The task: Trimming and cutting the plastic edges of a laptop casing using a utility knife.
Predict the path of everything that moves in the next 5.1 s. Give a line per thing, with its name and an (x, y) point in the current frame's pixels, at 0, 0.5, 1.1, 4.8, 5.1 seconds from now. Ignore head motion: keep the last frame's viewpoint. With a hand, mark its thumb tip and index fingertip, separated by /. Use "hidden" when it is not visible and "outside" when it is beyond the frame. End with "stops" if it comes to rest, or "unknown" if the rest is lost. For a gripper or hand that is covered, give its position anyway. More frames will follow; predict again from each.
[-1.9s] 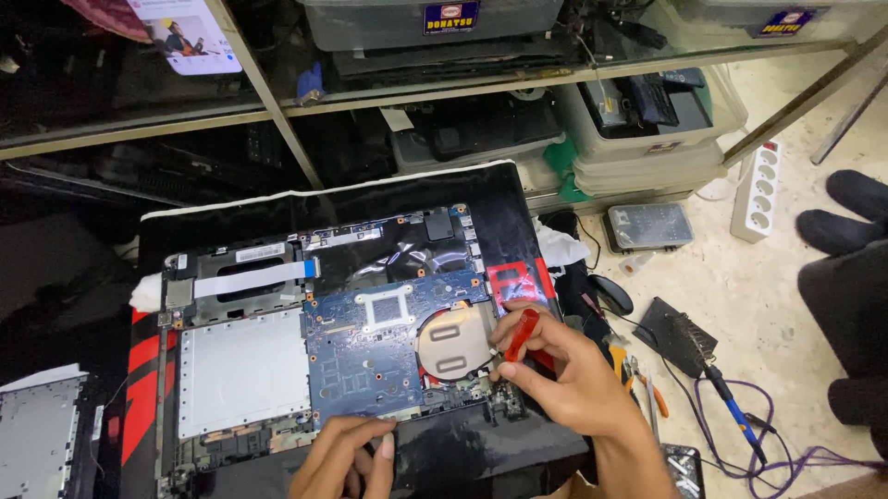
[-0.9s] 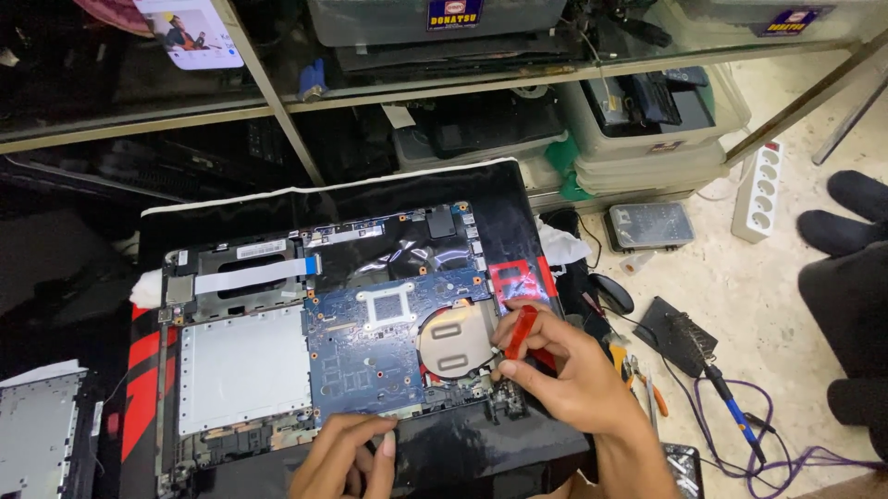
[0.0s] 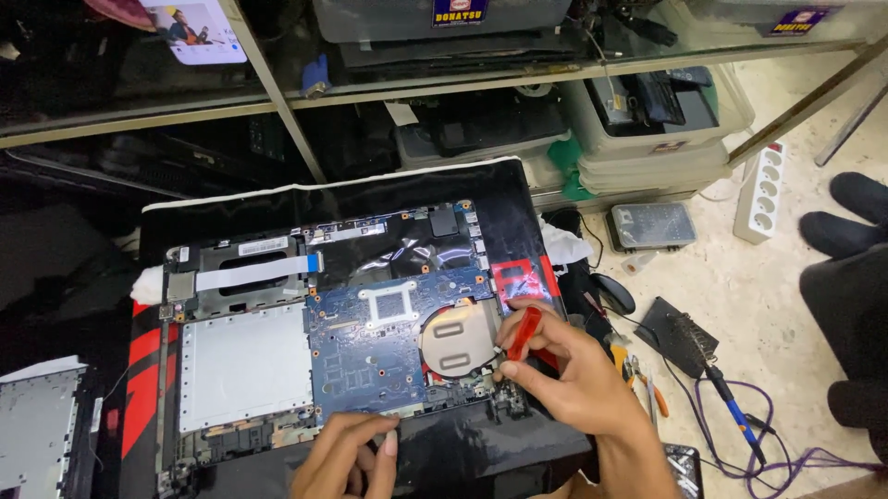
left hand: (392, 443)/(393, 433) (392, 445)/(392, 432) (392, 446)/(393, 433) outside outside
right hand: (505, 373)/(502, 345) (505, 368)/(502, 339) (505, 368)/(505, 347) outside outside

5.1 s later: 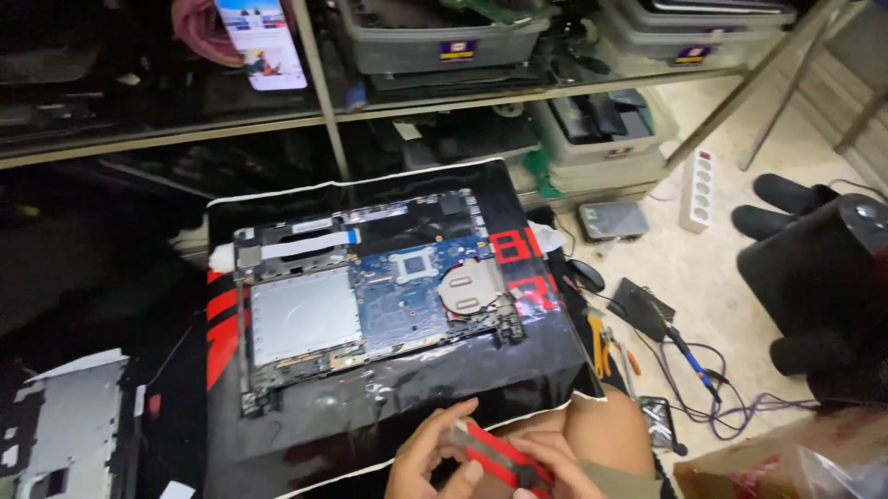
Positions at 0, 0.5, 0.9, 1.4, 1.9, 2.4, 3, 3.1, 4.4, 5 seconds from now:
red utility knife: (502, 455) (508, 471) (529, 458) (553, 395) (616, 336) (593, 356) (612, 349) (611, 348) stops
left hand: (477, 466)/(473, 409) (439, 443)/(441, 427) (414, 428)/(414, 437) (439, 433)/(438, 429) (487, 385)/(469, 360) (437, 363)/(436, 353) stops
right hand: (514, 489)/(515, 447) (513, 497)/(514, 467) (580, 440)/(561, 405) (488, 421)/(495, 392) (531, 352)/(531, 343) (538, 340)/(537, 333) (538, 349)/(539, 325) (537, 348)/(538, 332) (543, 338)/(536, 342) (538, 340)/(536, 340)

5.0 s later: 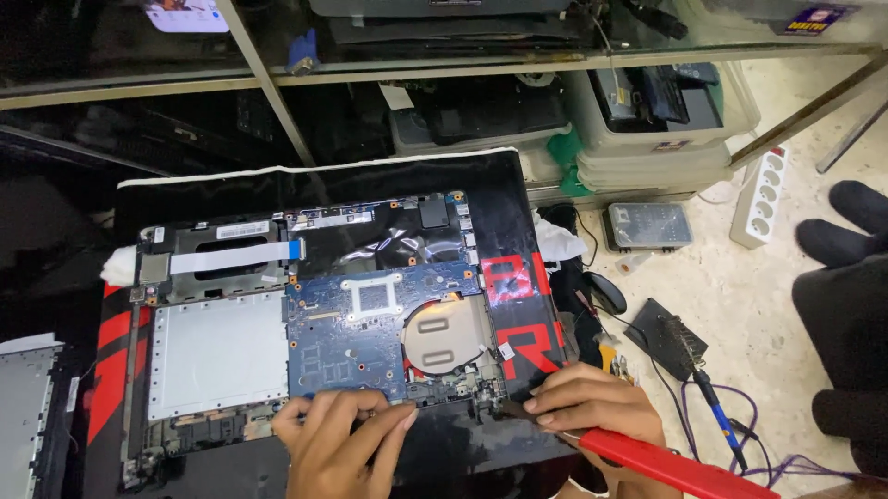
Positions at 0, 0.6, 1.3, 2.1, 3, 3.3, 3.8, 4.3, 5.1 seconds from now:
red utility knife: (649, 460) (643, 462) (645, 460) (647, 448) (649, 449) (648, 449) (648, 452) (656, 440) (657, 429)
right hand: (543, 429)/(540, 429) (542, 434)/(537, 431) (546, 431)/(540, 431) (533, 420)/(537, 409) (532, 422)/(536, 413) (534, 422)/(536, 415) (530, 421)/(532, 415) (542, 420)/(547, 409) (536, 420)/(535, 412)

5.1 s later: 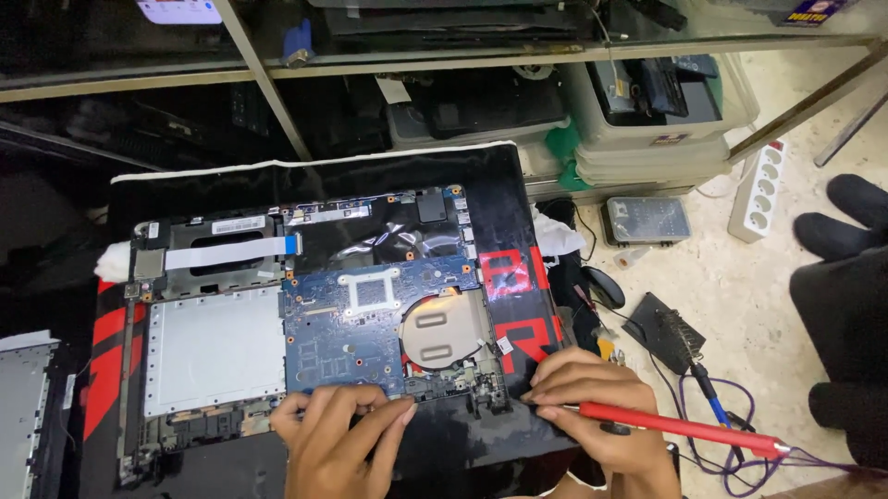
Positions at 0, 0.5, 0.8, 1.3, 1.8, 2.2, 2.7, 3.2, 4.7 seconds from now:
red utility knife: (658, 424) (657, 423) (658, 417) (661, 407) (659, 408) (658, 398) (659, 397) (659, 399) (659, 405)
right hand: (535, 415)/(534, 406) (537, 412)/(536, 406) (541, 405)/(540, 401) (540, 401)/(537, 395) (538, 399)/(538, 393) stops

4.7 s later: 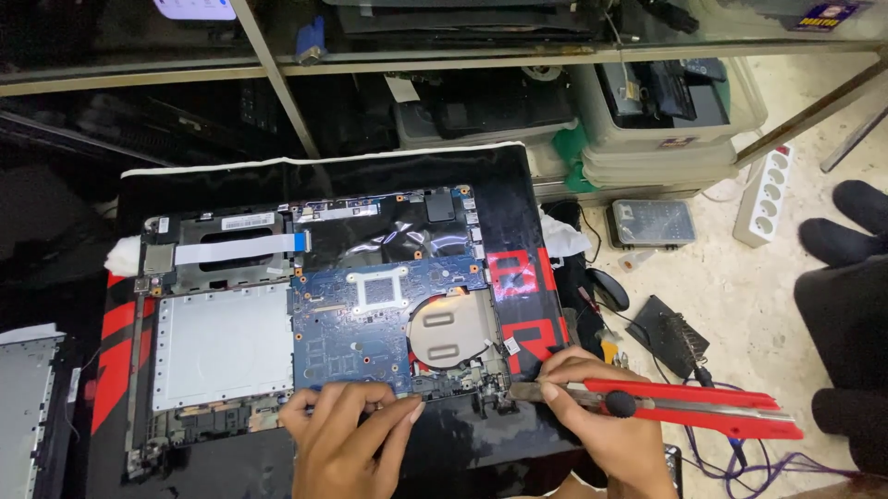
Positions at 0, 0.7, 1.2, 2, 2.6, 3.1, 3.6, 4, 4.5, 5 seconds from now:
red utility knife: (662, 405) (662, 438) (660, 439) (665, 445) (662, 430) (651, 424) stops
right hand: (544, 392)/(542, 390) (550, 426)/(542, 421) (556, 431)/(541, 426) (562, 434)/(545, 429) (543, 389)/(539, 369) (529, 390)/(534, 390) stops

